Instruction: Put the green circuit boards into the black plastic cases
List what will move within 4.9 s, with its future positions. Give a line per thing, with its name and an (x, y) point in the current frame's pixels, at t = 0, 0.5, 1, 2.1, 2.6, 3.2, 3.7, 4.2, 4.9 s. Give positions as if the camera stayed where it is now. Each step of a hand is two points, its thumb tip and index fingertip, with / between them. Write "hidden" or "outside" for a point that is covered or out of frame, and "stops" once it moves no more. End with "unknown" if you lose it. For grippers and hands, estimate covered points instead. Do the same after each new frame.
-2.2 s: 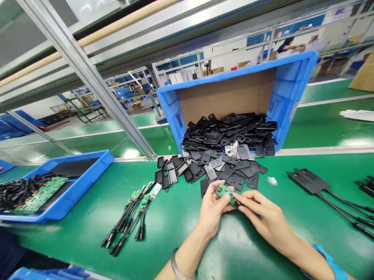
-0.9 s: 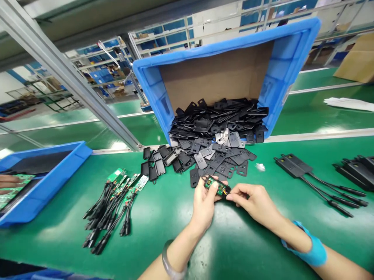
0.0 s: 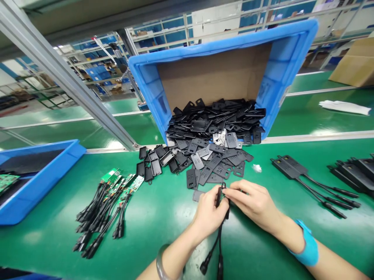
black plastic case: (220, 197) (219, 199) (217, 196) (220, 193) (224, 196) (223, 196) (268, 167) (276, 166) (366, 150)
flat black case lid: hidden hidden hidden (235, 189) (227, 194) (225, 193) (268, 165) (276, 164) (368, 148)
small bunch of black cased units with cables: (290, 167) (290, 167) (290, 167) (290, 167) (290, 167) (290, 167) (290, 167) (286, 171) outside
left hand: (226, 199)/(231, 197) (225, 202)/(231, 202) (222, 189)/(223, 188) (234, 202)/(222, 185) (240, 215)/(232, 192) (237, 203)/(232, 188) (237, 208)/(224, 174) (234, 206)/(224, 174) (232, 203)/(222, 173)
right hand: (231, 196)/(223, 193) (230, 198)/(225, 199) (255, 166)/(255, 171) (240, 176)/(236, 174) (230, 182)/(232, 184) (228, 181)/(225, 186) (272, 173)/(271, 158) (265, 170)/(283, 154) (349, 157)/(367, 150)

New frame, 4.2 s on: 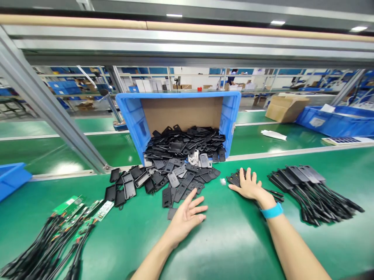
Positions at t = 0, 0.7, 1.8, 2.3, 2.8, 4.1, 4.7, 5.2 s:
black plastic case: (237, 180) (281, 164) hidden hidden hidden hidden hidden hidden
flat black case lid: (237, 178) (281, 162) hidden hidden hidden hidden hidden hidden
small bunch of black cased units with cables: (243, 183) (291, 169) hidden hidden hidden hidden hidden hidden
large stack of black cased units with cables: (307, 189) (307, 189) (316, 187) hidden hidden hidden hidden hidden
green circuit board with cables: (104, 211) (104, 211) (104, 211) (104, 211) (94, 218) (192, 197) (190, 202) (189, 201)
left hand: (204, 216)/(196, 189) (201, 213)/(195, 189) (201, 214)/(198, 194) (187, 197)/(188, 188) (71, 248)/(81, 238) (192, 199)/(190, 190) (189, 194)/(191, 193) (189, 194)/(186, 190)
right hand: (230, 183)/(241, 169) (274, 169)/(283, 164) (287, 172)/(301, 161) unknown

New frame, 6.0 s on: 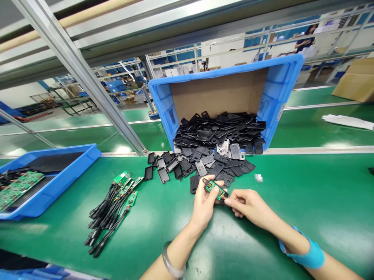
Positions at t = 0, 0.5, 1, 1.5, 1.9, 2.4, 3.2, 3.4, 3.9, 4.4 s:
green circuit board with cables: (216, 191) (226, 186) (222, 185) (221, 188) (220, 188) (219, 191) (216, 192) (214, 191) (216, 192) (223, 197)
left hand: (218, 186)/(214, 177) (224, 191)/(221, 179) (223, 190)/(219, 173) (223, 191)/(219, 174) (222, 189)/(219, 175) (219, 185)/(220, 181) (216, 185)/(214, 181) (215, 185)/(213, 182) (222, 188)/(221, 184) (228, 199)/(231, 196)
right hand: (224, 199)/(233, 209) (243, 187)/(254, 201) (231, 195)/(243, 206) (231, 195)/(241, 207) (231, 196)/(241, 206) (227, 198)/(236, 210) (221, 203)/(229, 214) (221, 202)/(229, 212) (224, 197)/(228, 203) (231, 196)/(225, 195)

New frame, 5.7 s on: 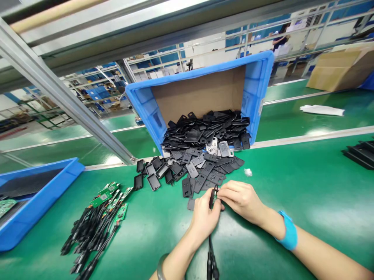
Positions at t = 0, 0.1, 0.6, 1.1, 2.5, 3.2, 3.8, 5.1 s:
flat black case lid: hidden hidden hidden hidden hidden hidden (239, 163) (220, 194)
left hand: (220, 199)/(223, 194) (220, 197)/(223, 194) (221, 198)/(223, 195) (222, 198)/(223, 195) (228, 199)/(220, 187) (227, 199)/(220, 188) (223, 195)/(214, 181) (233, 213)/(226, 191)
right hand: (220, 195)/(217, 197) (221, 196)/(216, 195) (222, 197)/(217, 197) (221, 198)/(216, 195) (222, 189)/(219, 191) (221, 187)/(223, 195) (244, 169)/(244, 172) (222, 182)/(219, 182)

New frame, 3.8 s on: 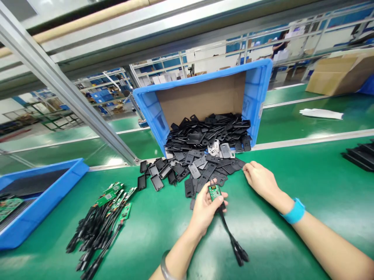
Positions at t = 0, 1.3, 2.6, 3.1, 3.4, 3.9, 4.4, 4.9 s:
black plastic case: (216, 197) (220, 194) hidden hidden hidden (281, 168) stops
flat black case lid: (241, 164) (221, 192) hidden hidden hidden (281, 167) stops
green circuit board with cables: (125, 212) (125, 212) (125, 203) (159, 201) (180, 200) (216, 198) (214, 183) (209, 189)
black plastic case: hidden hidden (152, 189) (152, 189) (153, 189) (154, 187) (207, 189) (205, 192)
left hand: (225, 195)/(217, 181) (235, 212)/(227, 191) (134, 216)/(138, 202) (170, 219)/(173, 202) (145, 193)/(153, 186) (150, 194)/(154, 192) (218, 195)/(210, 177) (211, 193)/(207, 179)
right hand: (245, 170)/(245, 173) (224, 182)/(221, 182) unknown

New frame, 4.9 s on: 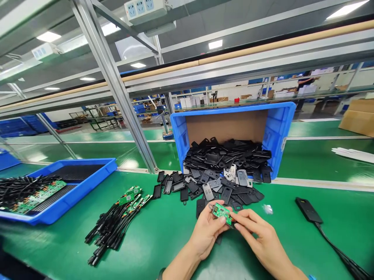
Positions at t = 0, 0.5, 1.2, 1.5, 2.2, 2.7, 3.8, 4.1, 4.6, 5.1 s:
green circuit board with cables: (223, 214) (220, 215) (219, 215) (219, 215) (227, 207) (224, 213) (219, 215) (219, 217) (226, 223) (227, 225)
black plastic case: (221, 215) (219, 217) (219, 217) (219, 216) (222, 214) (223, 215) (219, 216) (219, 218) (223, 224) (224, 226)
left hand: (226, 218)/(223, 203) (221, 210)/(219, 208) (219, 209)/(217, 206) (219, 209)/(217, 206) (223, 212)/(220, 203) (226, 213)/(222, 201) (221, 209)/(219, 208) (221, 212)/(218, 210) (231, 226)/(234, 228) (230, 229)/(234, 231)
right hand: (237, 225)/(226, 214) (230, 225)/(227, 219) (226, 228)/(235, 244) (228, 228)/(233, 244) (240, 217)/(242, 231) (234, 224)/(243, 241) (229, 225)/(235, 238) (227, 224)/(236, 238) (235, 223)/(228, 220) (234, 225)/(229, 224)

